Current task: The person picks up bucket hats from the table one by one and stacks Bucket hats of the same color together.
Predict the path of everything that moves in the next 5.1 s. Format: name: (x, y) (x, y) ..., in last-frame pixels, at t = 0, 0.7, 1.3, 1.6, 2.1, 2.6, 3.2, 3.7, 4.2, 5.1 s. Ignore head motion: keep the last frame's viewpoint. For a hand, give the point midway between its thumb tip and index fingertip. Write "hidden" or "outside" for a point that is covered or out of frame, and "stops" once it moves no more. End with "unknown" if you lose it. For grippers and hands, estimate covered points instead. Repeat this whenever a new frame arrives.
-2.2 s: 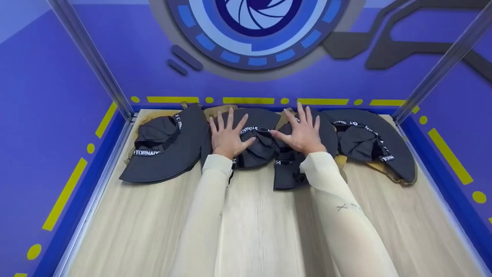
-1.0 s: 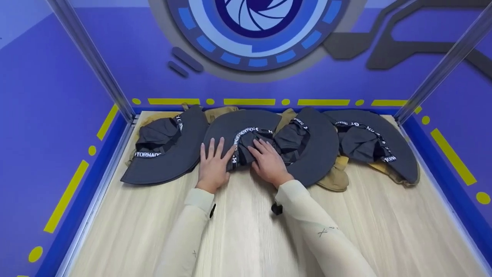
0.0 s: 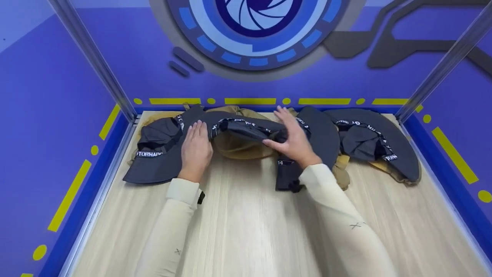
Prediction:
dark gray bucket hat: (242, 129) (245, 139) (244, 139) (237, 141) (211, 162) (207, 198) (203, 201) stops
left hand: (208, 134) (208, 135) (196, 136) (181, 142) (156, 157) (161, 184) (160, 193) (160, 192) (227, 192) unknown
right hand: (272, 130) (287, 149) (298, 139) (296, 140) (272, 155) (257, 183) (249, 193) (246, 191) (248, 186) (305, 137)

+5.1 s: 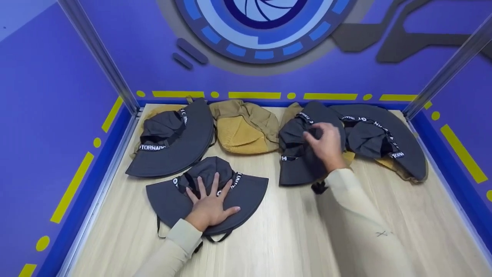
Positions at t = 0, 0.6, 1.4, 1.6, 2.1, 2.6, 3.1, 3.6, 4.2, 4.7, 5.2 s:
dark gray bucket hat: (309, 144) (309, 143) (310, 141) (309, 138) (311, 129) (299, 139) (290, 144) (288, 148) (280, 158) (237, 152) (210, 183)
right hand: (310, 132) (337, 131) (331, 131) (331, 126) (341, 132) (330, 147) (318, 156) (343, 150) (344, 153) (303, 151) (264, 170)

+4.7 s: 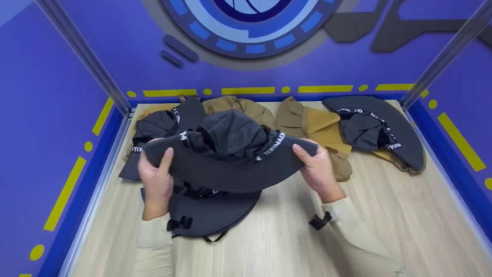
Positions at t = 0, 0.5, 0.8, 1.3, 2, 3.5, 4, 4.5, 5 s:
dark gray bucket hat: (231, 152) (205, 183) (201, 192) stops
dark gray bucket hat: (374, 129) (374, 129) (374, 129) (374, 129) (374, 129) (374, 129) (372, 127) (369, 120) (386, 98)
left hand: (171, 147) (147, 170) (148, 179) (168, 188) (209, 183) (227, 193) unknown
right hand: (298, 147) (259, 167) (256, 171) (248, 180) (251, 176) (380, 139) (389, 143) (409, 136) (425, 122)

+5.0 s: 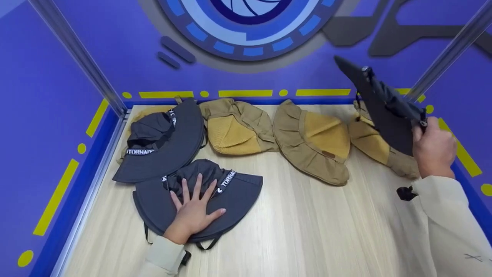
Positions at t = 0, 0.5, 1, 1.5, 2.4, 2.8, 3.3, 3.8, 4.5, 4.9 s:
dark gray bucket hat: (384, 104) (388, 103) (346, 123) (310, 149) (294, 170) (284, 158) (265, 145) (229, 129) (199, 171) (199, 186)
right hand: (422, 128) (413, 124) (381, 139) (353, 158) (342, 169) (352, 148) (330, 143) (296, 130) (255, 165) (253, 175)

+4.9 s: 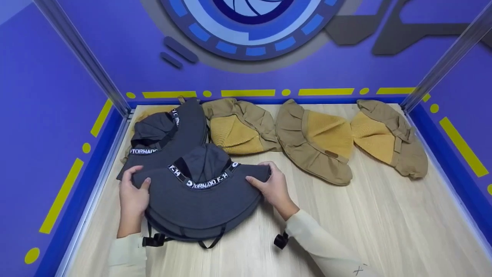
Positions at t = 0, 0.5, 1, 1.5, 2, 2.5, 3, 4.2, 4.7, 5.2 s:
dark gray bucket hat: (167, 136) (167, 136) (167, 136) (167, 136) (167, 136) (169, 138) (168, 138) (170, 128) (196, 108) (218, 117)
left hand: (149, 175) (156, 184) (156, 180) (159, 163) (140, 158) (137, 164) (139, 169) (148, 152) (161, 148) (176, 149)
right hand: (255, 175) (254, 178) (216, 188) (196, 205) unknown

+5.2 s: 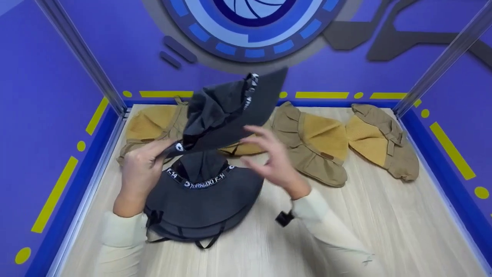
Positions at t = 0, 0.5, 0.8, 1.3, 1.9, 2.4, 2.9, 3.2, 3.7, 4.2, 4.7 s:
dark gray bucket hat: (224, 113) (254, 146) (259, 147) (243, 137) (204, 154) (198, 180) (198, 188) (198, 188) (199, 191) (193, 192) (187, 191)
left hand: (175, 148) (199, 148) (204, 148) (178, 141) (139, 155) (141, 163) (146, 178) (158, 177) (211, 201) (205, 202) (204, 200)
right hand: (245, 153) (302, 134) (316, 149) (308, 139) (271, 155) (257, 166) (253, 175) (245, 176) (217, 206) unknown

